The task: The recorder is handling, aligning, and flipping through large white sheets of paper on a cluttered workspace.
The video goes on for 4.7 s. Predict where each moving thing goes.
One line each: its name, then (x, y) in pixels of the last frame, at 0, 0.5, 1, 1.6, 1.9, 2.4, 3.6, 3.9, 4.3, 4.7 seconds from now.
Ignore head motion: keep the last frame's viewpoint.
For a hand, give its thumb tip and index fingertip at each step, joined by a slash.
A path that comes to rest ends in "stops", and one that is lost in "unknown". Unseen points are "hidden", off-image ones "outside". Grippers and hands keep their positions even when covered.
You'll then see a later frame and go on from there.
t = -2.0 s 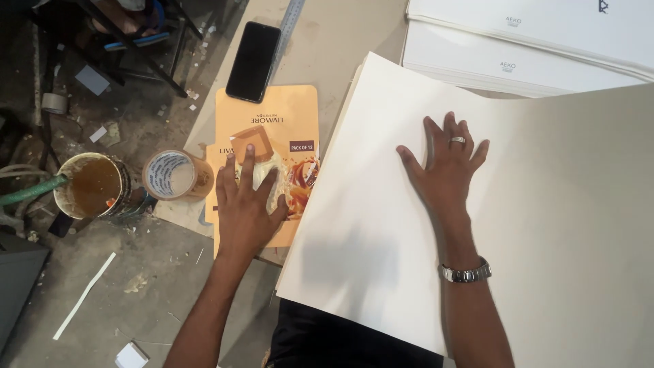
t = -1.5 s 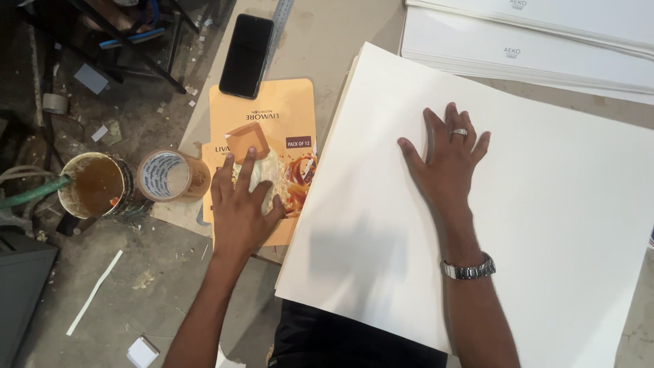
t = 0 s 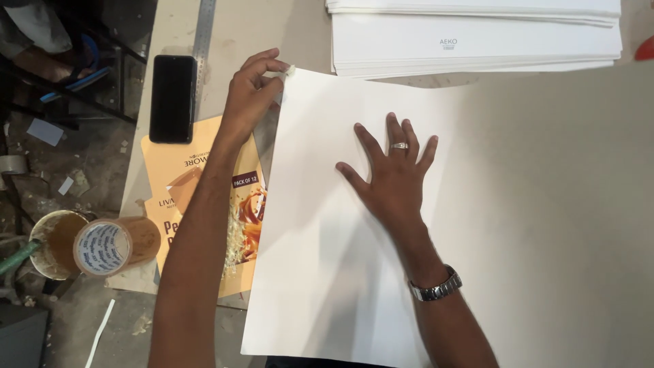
left hand: (279, 84)/(288, 71) (268, 92)/(281, 72) (274, 94)/(284, 92) (276, 86)/(286, 82) (264, 91)/(280, 80) (271, 108)/(283, 105) (230, 353)/(242, 355) (244, 344)/(248, 338) (226, 322)/(254, 316) (228, 349)/(246, 352)
right hand: (339, 167)/(359, 129) (340, 167)/(361, 128) (340, 167)/(360, 128) (339, 167)/(359, 128) (338, 166)/(358, 129) (338, 166)/(360, 129) (349, 177)/(372, 141) (350, 178)/(374, 142) (353, 174)/(377, 139) (347, 176)/(373, 140)

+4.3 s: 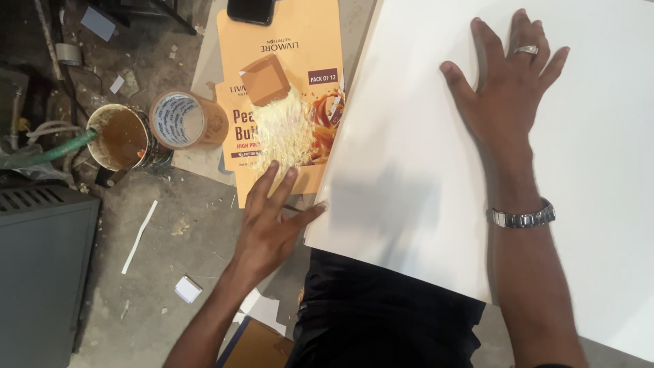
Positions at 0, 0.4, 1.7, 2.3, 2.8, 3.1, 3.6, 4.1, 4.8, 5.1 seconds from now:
left hand: (288, 214)/(319, 208) (287, 240)/(309, 243) outside (322, 142)/(337, 127) (290, 255)/(309, 258) (291, 250)/(307, 238) (272, 154)/(262, 125) (326, 55)/(342, 25) outside (330, 98)/(344, 92)
right hand: (443, 67)/(480, 25) (439, 66)/(476, 26) (435, 60)/(466, 16) (434, 61)/(467, 19) (436, 64)/(471, 22) (440, 66)/(476, 23) (446, 62)/(478, 18) (437, 57)/(468, 15) stops

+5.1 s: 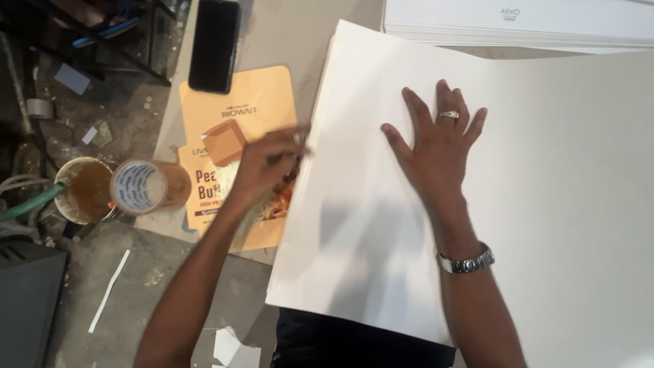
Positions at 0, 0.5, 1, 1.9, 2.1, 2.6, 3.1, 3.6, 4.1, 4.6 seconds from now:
large white printed paper sheet: (470, 199) (470, 199) (470, 199) (507, 141) (527, 86) outside outside outside (515, 43) (515, 43)
left hand: (291, 159)/(304, 153) (256, 308)/(266, 304) (346, 339)/(372, 289) outside (373, 309)/(387, 289) (380, 297)/(370, 255) (376, 293)/(366, 252) (376, 291)/(366, 253) (374, 292)/(363, 247) (301, 265)/(280, 237)
right hand: (385, 128)/(408, 93) (382, 132)/(407, 96) (410, 128)/(412, 116) (458, 229)/(454, 192) (480, 118)/(478, 102) (450, 23)/(475, 7) (442, 5)/(467, 2) (440, 11)/(473, 1) (399, 128)/(405, 108) (367, 160)/(381, 130)

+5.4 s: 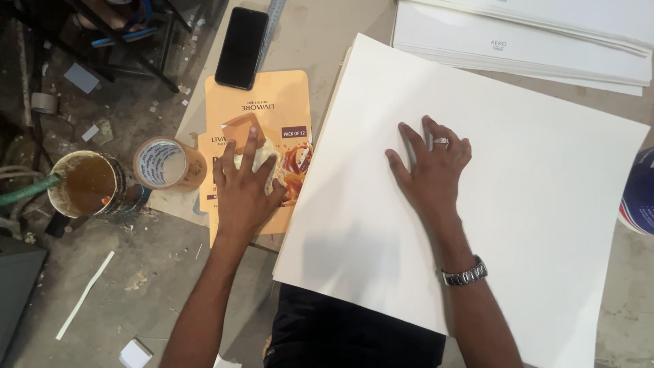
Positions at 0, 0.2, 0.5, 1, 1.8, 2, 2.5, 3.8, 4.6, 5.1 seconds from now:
left hand: (274, 182)/(272, 158) (270, 187)/(269, 172) (245, 180)/(263, 167) (261, 161)/(280, 145) (361, 39)/(363, 39) (363, 37)/(364, 39) (352, 41)/(357, 49) (322, 125)/(334, 125) (269, 275)/(283, 270) (269, 273)/(293, 258)
right hand: (389, 155)/(403, 129) (390, 154)/(405, 129) (390, 154)/(407, 126) (391, 155)/(408, 124) (390, 156)/(408, 126) (391, 156)/(409, 125) (392, 155)/(409, 124) (394, 158)/(414, 128) (394, 166)/(415, 140) (398, 169)/(418, 144)

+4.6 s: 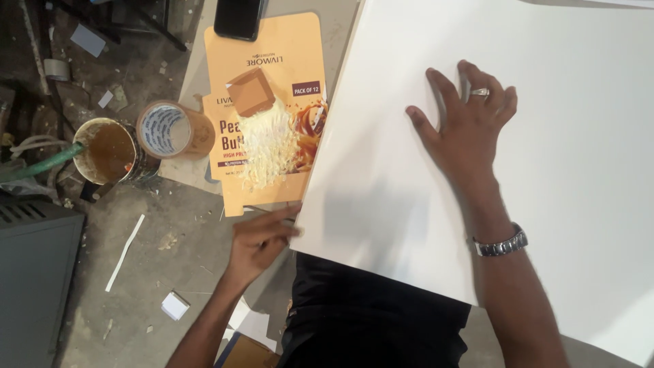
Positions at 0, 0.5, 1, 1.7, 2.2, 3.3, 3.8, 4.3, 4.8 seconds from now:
left hand: (282, 235)/(296, 229) (281, 234)/(303, 218) (278, 193)/(307, 171) outside outside (297, 206)/(297, 182) (270, 240)/(295, 241) (284, 195)/(303, 192) (334, 11)/outside
right hand: (409, 113)/(433, 80) (414, 117)/(437, 85) (407, 107)/(431, 75) (406, 108)/(428, 70) (408, 108)/(429, 70) (414, 116)/(435, 82) (419, 121)/(440, 92) (417, 114)/(437, 81) (407, 110)/(429, 73)

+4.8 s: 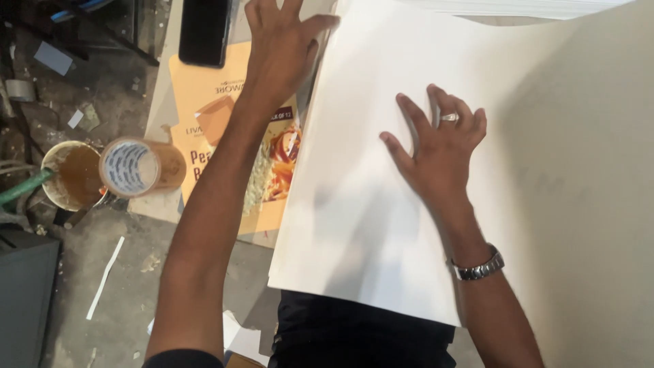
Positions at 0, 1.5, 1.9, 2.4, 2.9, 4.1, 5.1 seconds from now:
large white printed paper sheet: (470, 174) (470, 174) (470, 174) (470, 174) (486, 177) outside outside
left hand: (305, 42)/(331, 28) (273, 246)/(292, 236) (251, 297)/(279, 284) (337, 309)/(360, 276) (334, 292)/(357, 254) (379, 261)/(375, 225) (373, 260)/(366, 217)
right hand: (382, 137)/(401, 100) (392, 141)/(413, 104) (396, 147)/(408, 126) (400, 149)/(405, 124) (418, 305)/(410, 250) outside/(494, 5) (431, 61)/(443, 33)

